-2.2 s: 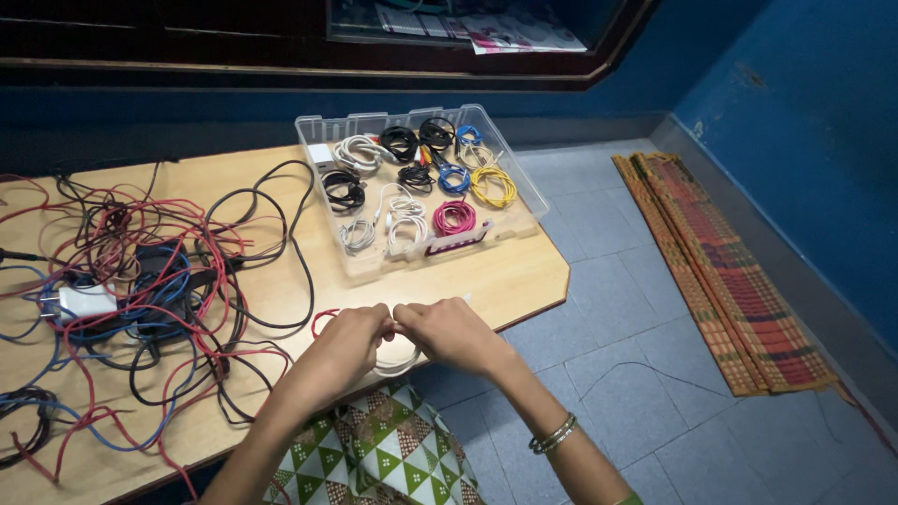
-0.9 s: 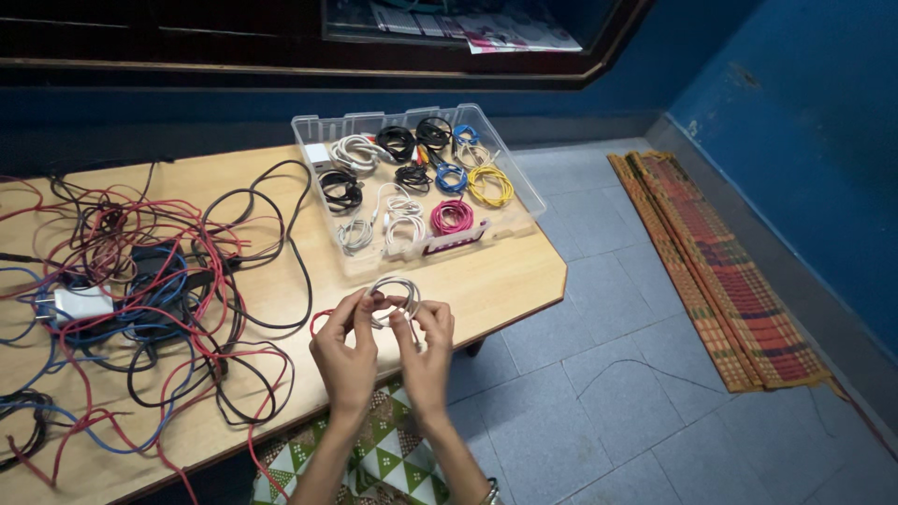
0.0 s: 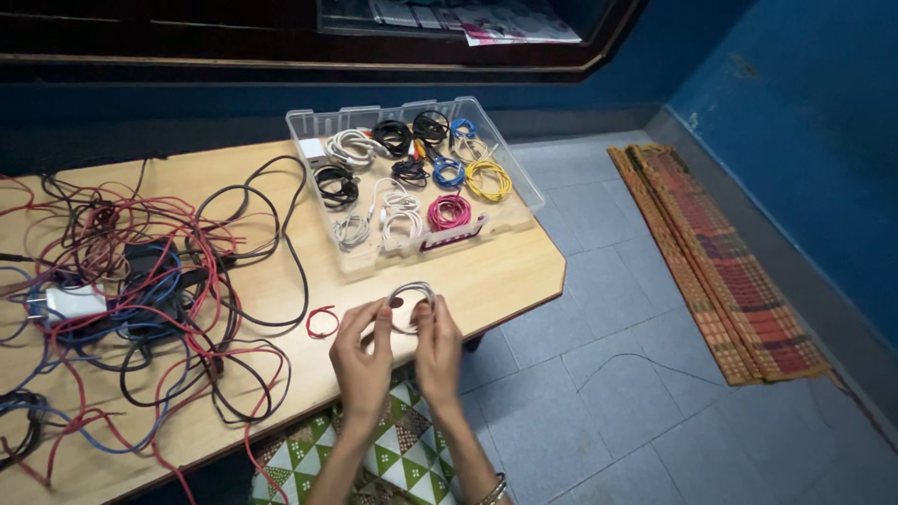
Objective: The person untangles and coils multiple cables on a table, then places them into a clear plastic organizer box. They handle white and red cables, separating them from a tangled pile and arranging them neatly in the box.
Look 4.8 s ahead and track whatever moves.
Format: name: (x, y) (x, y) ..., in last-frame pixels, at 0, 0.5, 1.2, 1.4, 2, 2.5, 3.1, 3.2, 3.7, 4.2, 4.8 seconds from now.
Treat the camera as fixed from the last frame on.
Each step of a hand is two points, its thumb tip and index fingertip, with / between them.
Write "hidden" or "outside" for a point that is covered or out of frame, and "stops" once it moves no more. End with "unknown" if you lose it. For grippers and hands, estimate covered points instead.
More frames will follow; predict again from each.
white coiled USB cable: (411, 307) (401, 326) (405, 317) (402, 316) (406, 320) (396, 324) (413, 313) (410, 309) (402, 304) (414, 307) (406, 296)
left hand: (387, 309)/(389, 297) (394, 306)/(399, 294) (388, 298)/(388, 285) (382, 300)/(385, 284) (386, 306)/(389, 284) (390, 303)/(397, 295) (398, 297)/(402, 284) (392, 289)/(394, 276) (385, 285)/(386, 271) (394, 288)/(394, 274) (380, 276)/(383, 264)
right hand: (424, 303)/(416, 314) (409, 319)/(406, 313) (417, 303)/(409, 298) (430, 302)/(415, 291) (413, 321)/(430, 285) (408, 334)/(394, 306) (461, 295)/(451, 289) (450, 291)/(439, 286) (433, 296)/(421, 293) (431, 311)/(419, 302) (385, 361)/(397, 334)

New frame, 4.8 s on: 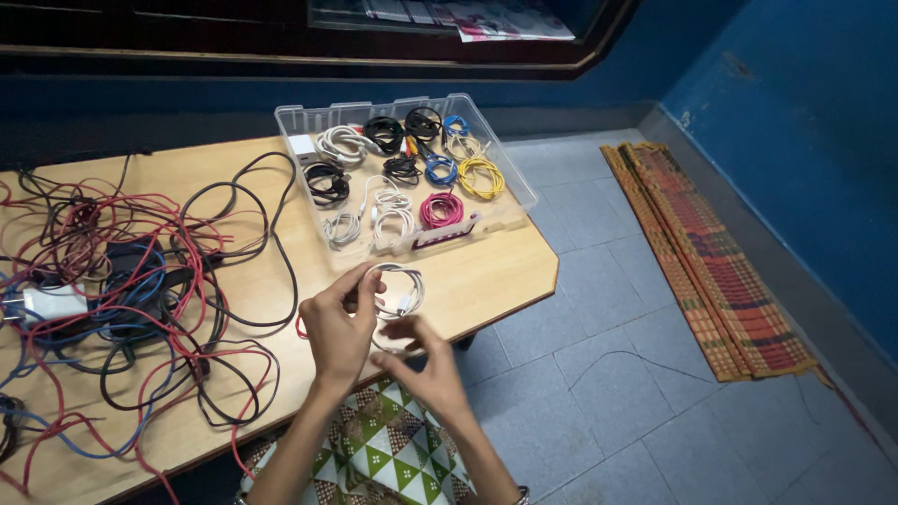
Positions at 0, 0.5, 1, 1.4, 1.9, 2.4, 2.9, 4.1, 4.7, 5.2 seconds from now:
white coiled USB cable: (397, 292) (398, 299) (408, 306) (420, 315) (408, 304) (427, 323) (423, 307) (483, 193) (482, 202) (484, 201)
left hand: (371, 271)/(374, 259) (375, 287)/(374, 267) (390, 299)/(389, 277) (400, 307)/(403, 286) (392, 292)/(391, 277) (410, 304)/(418, 293) (402, 289)/(402, 275) (424, 287)/(421, 258) (419, 286)/(417, 241) (370, 303)/(356, 252)
right hand: (377, 357)/(389, 330) (416, 312)/(421, 298) (412, 302)/(423, 268) (411, 305)/(404, 290) (423, 298)/(420, 282) (453, 327)/(437, 331) (453, 304)/(437, 294) (497, 188)/(503, 187) (490, 204)/(495, 189) (417, 209)/(420, 190)

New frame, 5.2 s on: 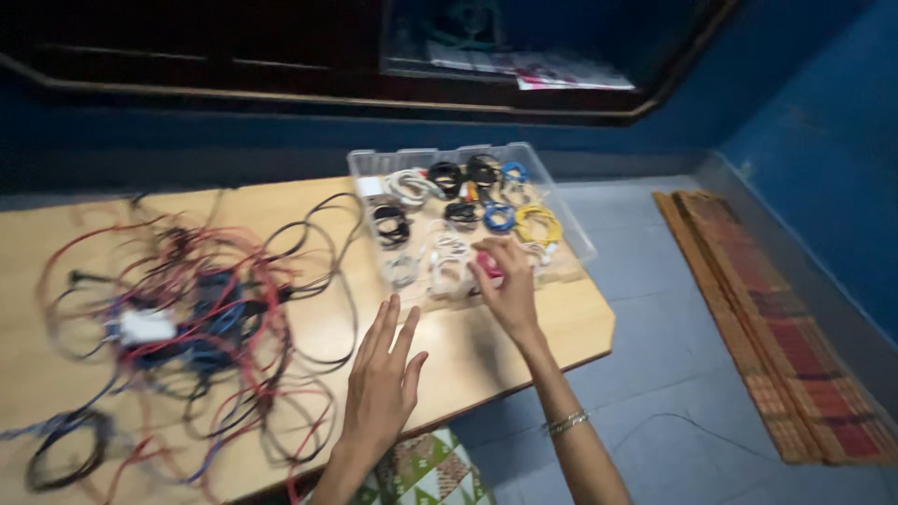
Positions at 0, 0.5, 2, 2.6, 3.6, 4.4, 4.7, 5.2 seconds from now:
short red wire: hidden hidden (412, 379) (436, 369) (461, 284) (469, 272) (460, 239) (432, 219)
left hand: (424, 357)/(414, 307) (235, 386)/(198, 337) (398, 375)/(400, 368) (426, 365)/(427, 358) (423, 271)/(417, 271) (428, 265)/(433, 252) (431, 254)/(434, 241) (423, 238)/(414, 240)
right hand: (472, 264)/(476, 247) (295, 372)/(247, 353) (425, 374)/(426, 366) (443, 376)/(450, 375) (516, 314)/(512, 306) (508, 305)/(512, 310) (483, 261)/(487, 265) (459, 233)/(460, 227)

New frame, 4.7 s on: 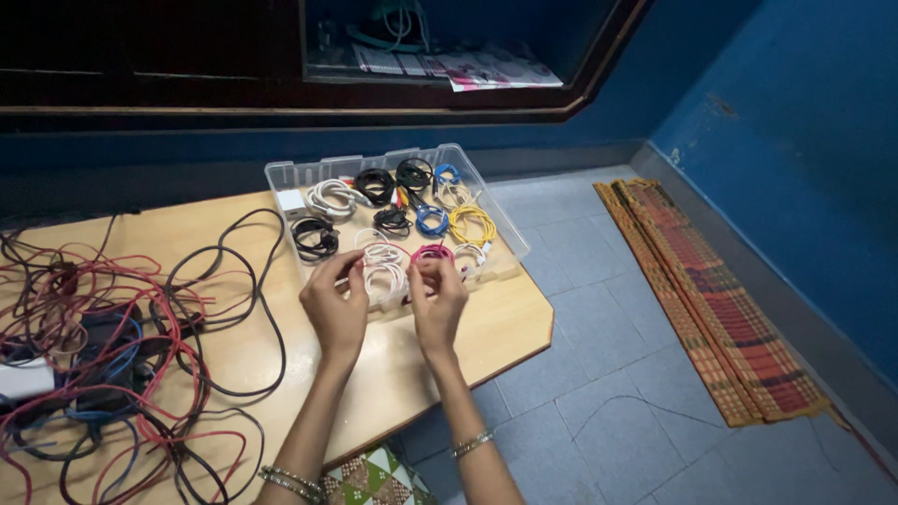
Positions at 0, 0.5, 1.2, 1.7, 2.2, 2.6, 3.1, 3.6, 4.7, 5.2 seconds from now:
short red wire: (389, 247) (365, 227) (369, 232) (355, 239) stops
white wall charger: (24, 380) (24, 380) (24, 380) (24, 380) (24, 380) (103, 337) (67, 348) (196, 266) (311, 209) (286, 214)
tangle of cables with black power adapter: (104, 345) (104, 345) (104, 345) (104, 345) (112, 354) (168, 329) (128, 332) stops
left hand: (355, 265)/(358, 251) (356, 248)/(347, 250) (344, 268)/(346, 249) (255, 316)/(228, 282) (95, 374)/(1, 346) (129, 343)/(101, 309) (98, 363)/(58, 325) (226, 269)/(191, 267) (330, 282)/(294, 244) (244, 314)/(229, 286)
right hand: (413, 268)/(418, 272) (394, 240)/(395, 233) (399, 234)/(394, 226) (292, 282)/(288, 269) (133, 448)/(88, 377) (215, 368)/(194, 319) (238, 357)/(238, 315) (238, 312)/(248, 261) (303, 201)/(317, 201) (261, 243)/(265, 230)

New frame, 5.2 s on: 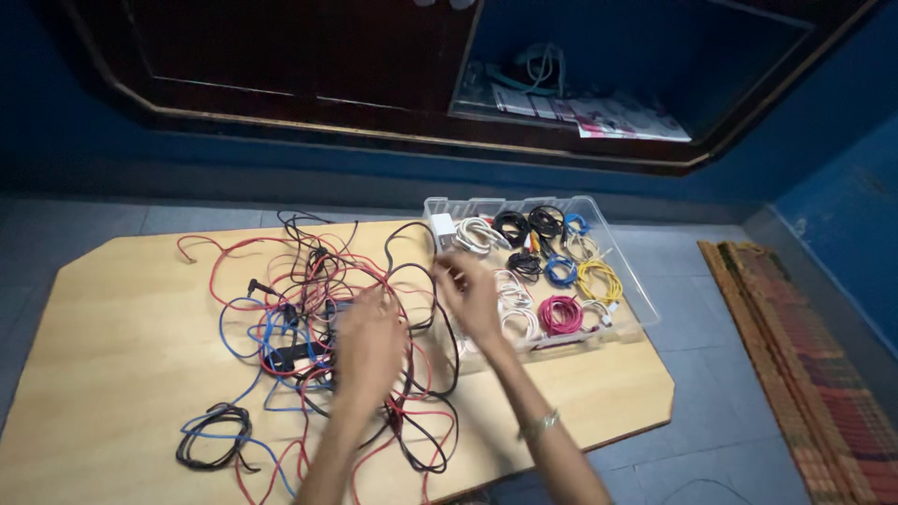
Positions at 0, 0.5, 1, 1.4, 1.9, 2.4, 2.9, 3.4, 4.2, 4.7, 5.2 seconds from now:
long red wire: (396, 404) (384, 368) (478, 338) (535, 386) (607, 362) (588, 364) (483, 348) (525, 361) (539, 395) (596, 395) (591, 412)
tangle of cables with black power adapter: (320, 341) (327, 335) (334, 344) (334, 359) (332, 349) (331, 353) (337, 359) (341, 352) (329, 367) (334, 351) (345, 362)
left hand: (406, 333)/(396, 305) (332, 346)/(323, 324) (290, 367)/(291, 337) (457, 408)/(448, 357) (447, 428)/(430, 378) (454, 416)/(438, 367) (446, 399)/(440, 359) (384, 374)/(379, 356) (421, 347)/(431, 337) (256, 333)/(249, 335) (490, 415)/(490, 374)
right hand: (432, 274)/(434, 262) (419, 345)/(408, 327) (618, 268)/(605, 257) (603, 336)/(587, 328) (806, 397)/(773, 394) (702, 386)/(692, 382) (477, 370)/(481, 330) (553, 345)/(552, 336) (581, 385)/(579, 373) (744, 372)/(731, 368) (684, 364)/(725, 348)

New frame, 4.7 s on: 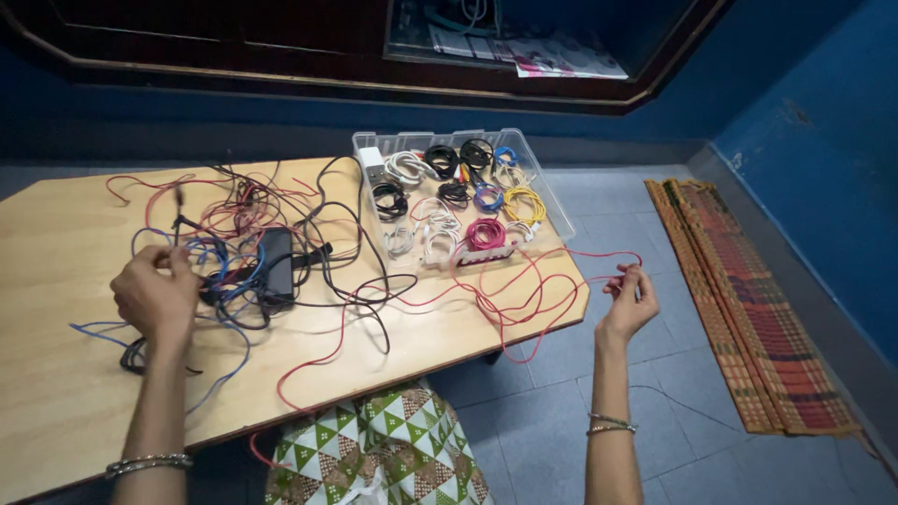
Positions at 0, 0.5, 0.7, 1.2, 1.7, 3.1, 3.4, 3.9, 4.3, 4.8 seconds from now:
long red wire: (512, 297) (496, 304) (480, 311) (474, 330) (513, 314) (437, 300) (487, 271) (486, 281) (463, 299) (490, 277)
left hand: (182, 247)/(177, 250) (407, 309)/(405, 274) (414, 320)/(422, 292) (338, 318)/(343, 309) (254, 297)/(261, 292) (340, 314)/(322, 268) (339, 322)/(319, 288) (326, 312)/(323, 306) (329, 313)/(325, 306) (262, 303)/(257, 293)
right hand: (632, 266)/(623, 264) (574, 256)/(606, 239) (502, 287)/(513, 270) (502, 309)/(505, 302) (632, 291)/(634, 289) (454, 300)/(460, 298) (585, 256)/(585, 258) (559, 295)/(573, 280) (361, 313)/(360, 288) (508, 268)/(490, 270)

